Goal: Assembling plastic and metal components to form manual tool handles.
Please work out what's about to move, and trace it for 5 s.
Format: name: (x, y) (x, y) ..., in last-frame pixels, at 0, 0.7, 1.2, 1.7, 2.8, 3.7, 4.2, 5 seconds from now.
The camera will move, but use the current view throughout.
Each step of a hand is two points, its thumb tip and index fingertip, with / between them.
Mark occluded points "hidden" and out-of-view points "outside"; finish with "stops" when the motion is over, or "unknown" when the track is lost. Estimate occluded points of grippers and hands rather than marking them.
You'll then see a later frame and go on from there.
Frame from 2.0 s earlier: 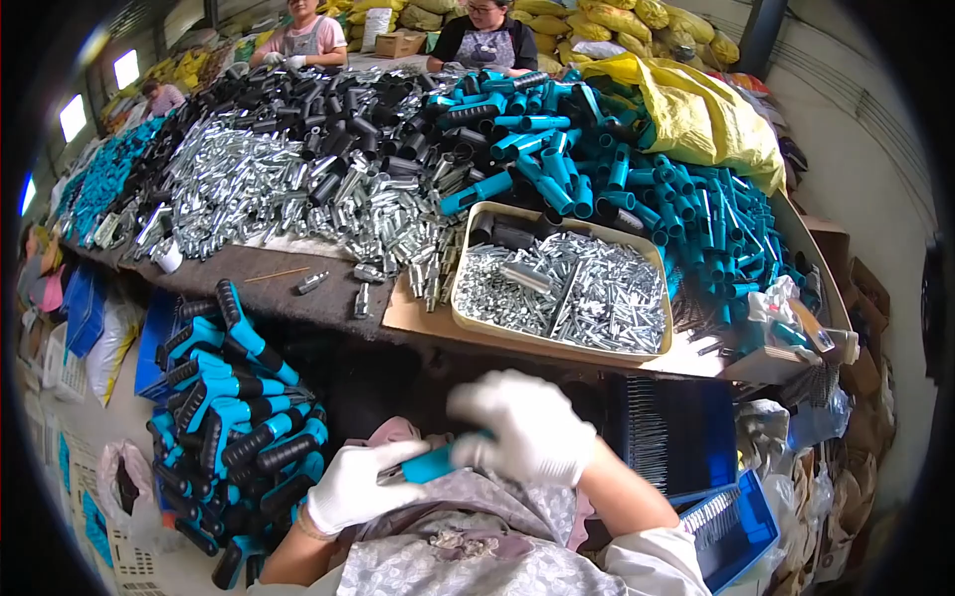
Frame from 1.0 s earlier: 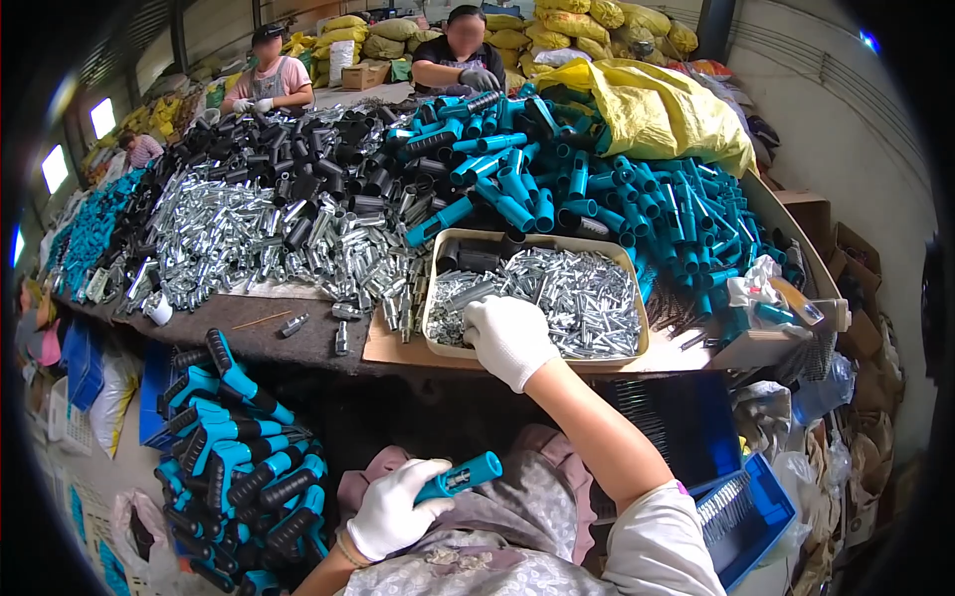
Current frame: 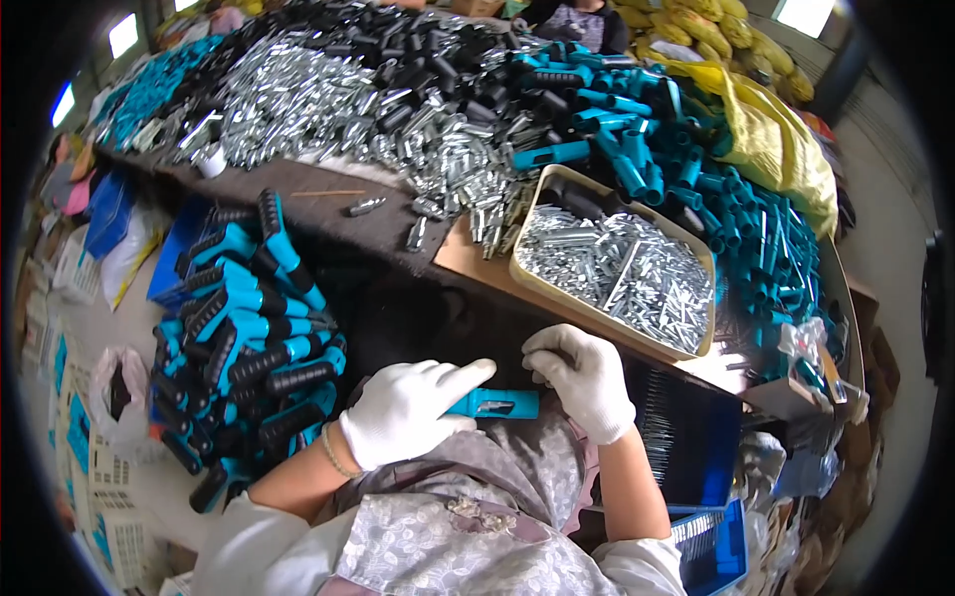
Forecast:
teal plastic barrel with metal nozzle: (489, 404) (480, 430) (487, 426) (472, 430) (468, 477) (474, 456) (489, 441) (489, 351)
left hand: (469, 425)/(486, 364) (468, 438)/(494, 373) (477, 440)/(490, 381) (491, 462)/(500, 393) (445, 498)/(457, 465) (438, 476)/(457, 431) (461, 458)/(481, 416) (475, 375)/(484, 350)
right hand: (538, 357)/(529, 349) (492, 425)/(496, 412) (494, 445)/(491, 406) (503, 432)/(481, 411) (492, 501)/(493, 462) (490, 478)/(497, 447) (486, 466)/(504, 424) (568, 260)/(567, 252)

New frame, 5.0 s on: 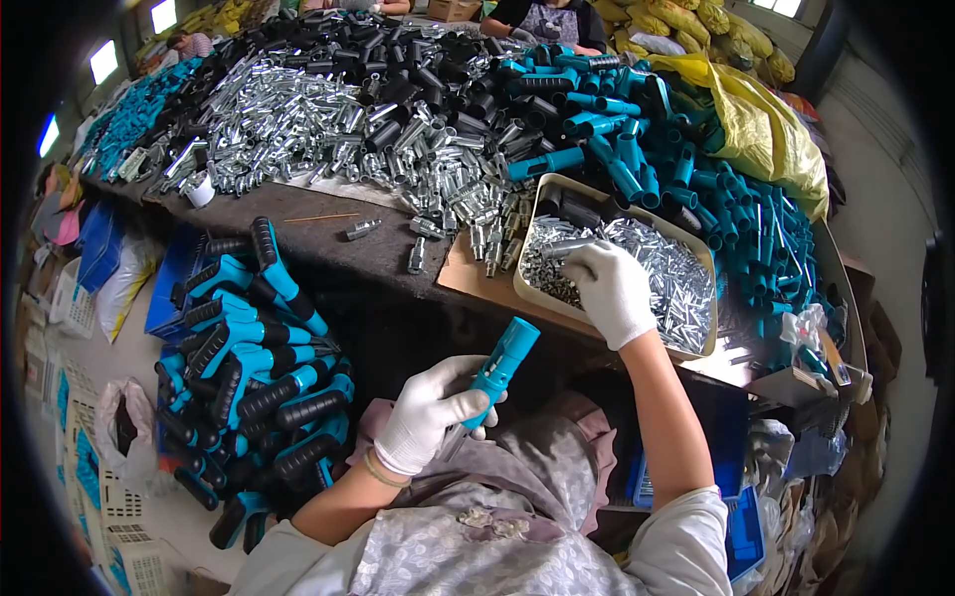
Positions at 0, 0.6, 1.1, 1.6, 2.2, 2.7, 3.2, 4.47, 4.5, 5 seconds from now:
teal plastic barrel with metal nozzle: (500, 368) (497, 374) (514, 380) (488, 367) (522, 427) (513, 451) (527, 444) (511, 387) stops
black plastic sleeve with white lettering: hidden (613, 207) (613, 207) (612, 279) (602, 384) (555, 415) (552, 442) (528, 375) (525, 371) (519, 365)
left hand: (488, 394)/(493, 366) (486, 413)/(488, 376) (493, 407)/(507, 380) (464, 376)/(496, 371) (502, 441)/(519, 424) (503, 432)/(526, 435) (534, 462)/(536, 443) (517, 417)/(516, 386) (516, 416)/(517, 388) (516, 406)/(510, 366)
right hand: (571, 269)/(569, 261) (497, 394)/(514, 396) (490, 387)/(501, 367) (621, 215)/(629, 215) (622, 397)/(625, 355) (552, 436)/(557, 375) (651, 325)/(651, 314) (667, 134)/(676, 124) (674, 123)/(685, 116) (675, 142)/(682, 136)

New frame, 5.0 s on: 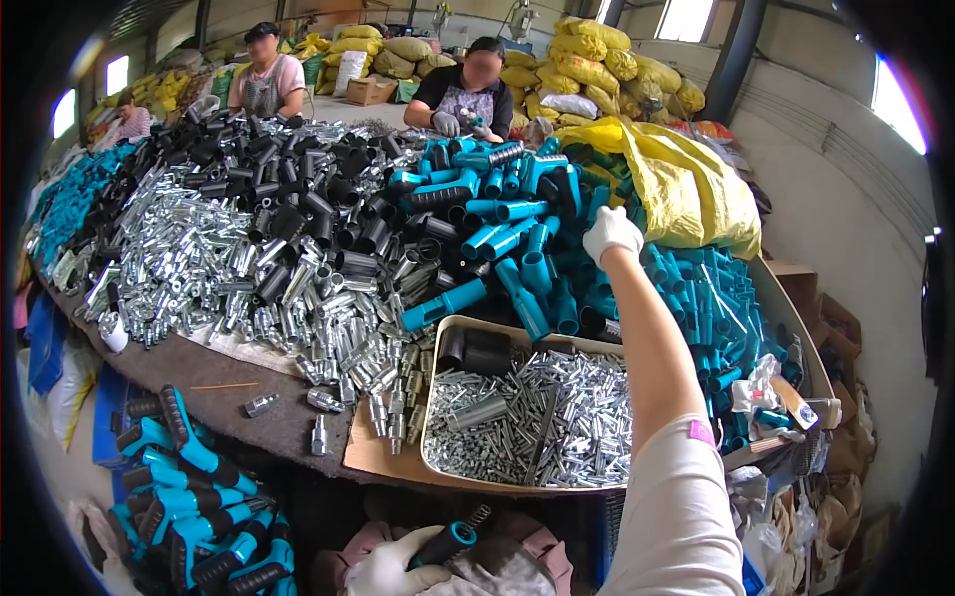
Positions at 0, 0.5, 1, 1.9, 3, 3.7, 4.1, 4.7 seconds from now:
teal plastic barrel with metal nozzle: (442, 547) (424, 584) outside outside outside outside (410, 565) (436, 591)
black plastic sleeve with white lettering: (445, 544) (429, 590) outside outside outside outside (436, 574) outside
metal coil spring: (477, 517) (463, 552) (477, 578) hidden hidden hidden hidden hidden
teal and black pistol-grip handle: (600, 201) (655, 399) (541, 550) outside (474, 593) outside (537, 559) outside
left hand: (452, 570)/(441, 526) outside/(426, 565) outside/(428, 583) outside/(423, 581) outside/(380, 580) outside (409, 564)/(407, 555) (432, 570)/(420, 564)
right hand: (596, 232)/(603, 220) (649, 438)/(667, 365) (536, 560)/(559, 510) (516, 589)/(484, 562) outside/(477, 576) (498, 553)/(482, 564) (463, 586)/(465, 521) (451, 588)/(420, 580)

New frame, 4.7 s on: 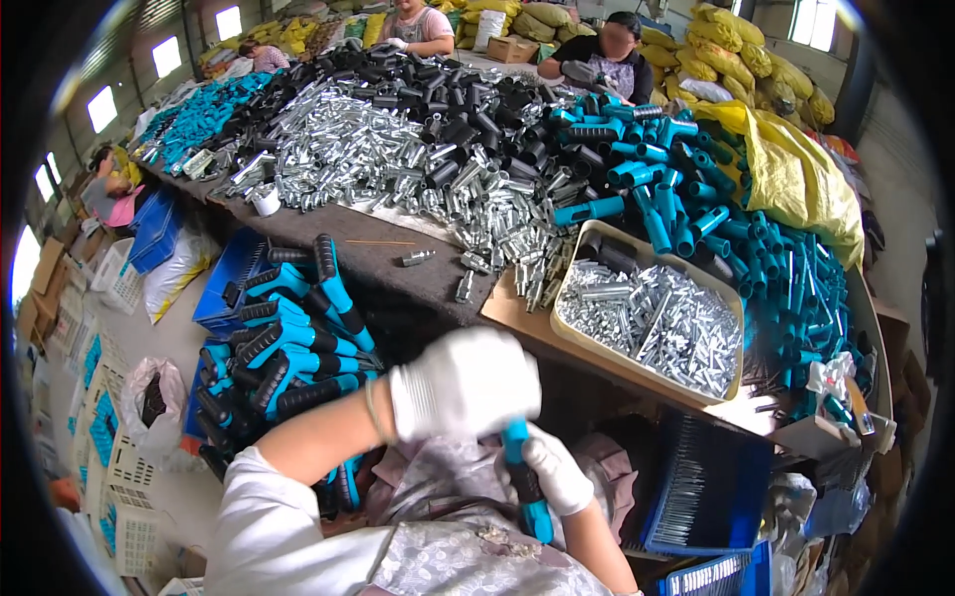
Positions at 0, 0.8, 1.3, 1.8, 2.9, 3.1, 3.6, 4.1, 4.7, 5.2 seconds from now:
teal plastic barrel with metal nozzle: (516, 444) (524, 451) (534, 478) (536, 481) (541, 518) (536, 465) hidden hidden hidden hidden
black plastic sleeve with white lettering: (525, 481) hidden hidden hidden hidden (544, 474) hidden hidden hidden hidden
teal and black pistol-grip handle: (539, 521) (618, 494) (610, 485) (633, 493) (604, 478) (644, 493) (609, 449) (596, 446) hidden hidden
left hand: (525, 412)/(515, 403) (474, 401)/(473, 382) (471, 469)/(496, 459) (467, 473)/(494, 465) (467, 523)/(496, 532) (506, 451)/(496, 422) (568, 460)/(555, 441) (551, 407)/(557, 436) (543, 560)/(564, 543) (470, 530)/(488, 531)
right hand: (532, 443)/(500, 442) (504, 461)/(517, 416) (510, 489)/(501, 464) (506, 491)/(510, 458) (539, 537)/(511, 524) (509, 474)/(524, 445) (501, 448)/(513, 418) (499, 448)/(502, 433) (386, 464)/(379, 450) (296, 483)/(291, 474)

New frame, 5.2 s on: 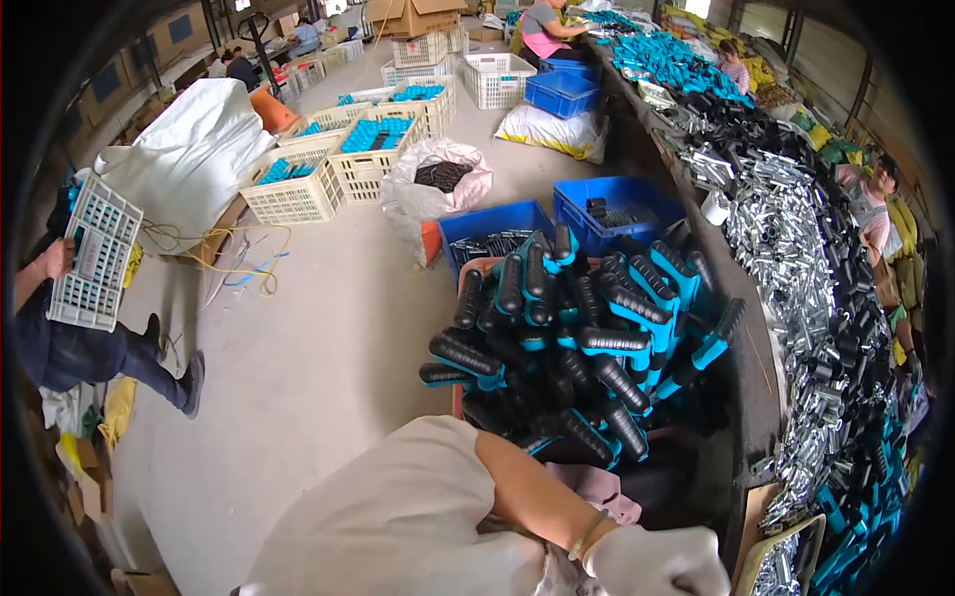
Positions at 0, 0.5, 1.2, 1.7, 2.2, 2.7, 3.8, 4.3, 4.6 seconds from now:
teal and black pistol-grip handle: hidden hidden hidden outside outside hidden (556, 547) (570, 553) (594, 548)
left hand: outside outside (757, 581)/(748, 591) outside outside outside (596, 568)/(622, 559) (610, 574)/(632, 562) (613, 565)/(627, 548)
right hand: (593, 452)/(589, 436) (574, 466)/(574, 452) (654, 561)/(663, 556) (660, 557)/(681, 555) (651, 558)/(677, 554) (618, 581)/(621, 576) (585, 521)/(584, 519) (593, 527)/(587, 524) (599, 533)/(592, 528)

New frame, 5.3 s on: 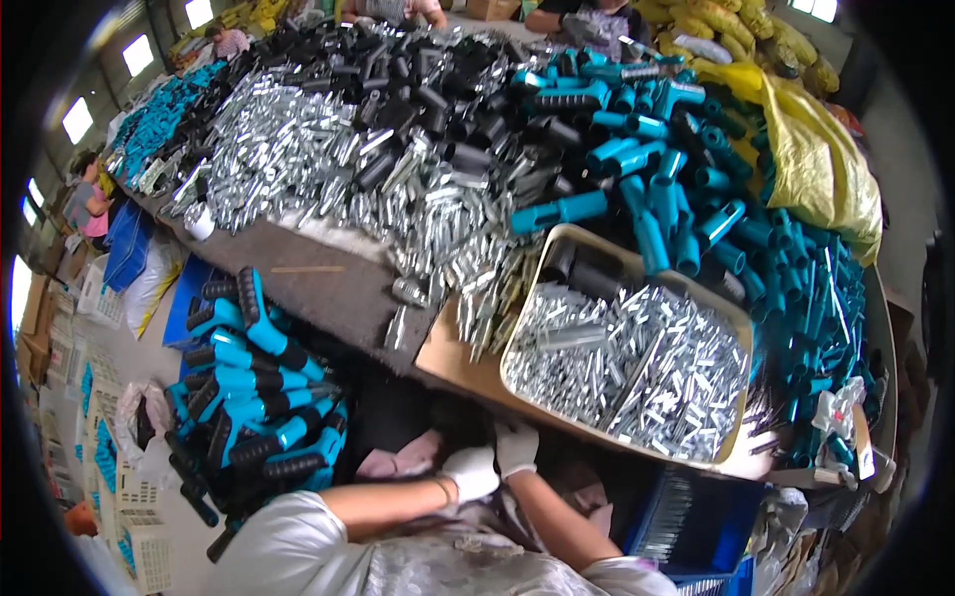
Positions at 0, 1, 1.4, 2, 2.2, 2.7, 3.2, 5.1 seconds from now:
teal and black pistol-grip handle: hidden (519, 492) (252, 453) (226, 399) (233, 394) hidden hidden hidden
left hand: (498, 473)/(496, 464) (466, 533)/(491, 490) (247, 510)/(231, 454) (233, 434)/(226, 384) (244, 431)/(239, 381) (452, 290)/(466, 261) (493, 186)/(497, 181) (474, 500)/(470, 474)
right hand: (496, 422)/(497, 414) (568, 419)/(560, 414) (461, 437)/(438, 427) (483, 463)/(466, 458) (490, 460)/(472, 453) (503, 463)/(489, 447) (557, 249)/(554, 243) (644, 473)/(649, 461)

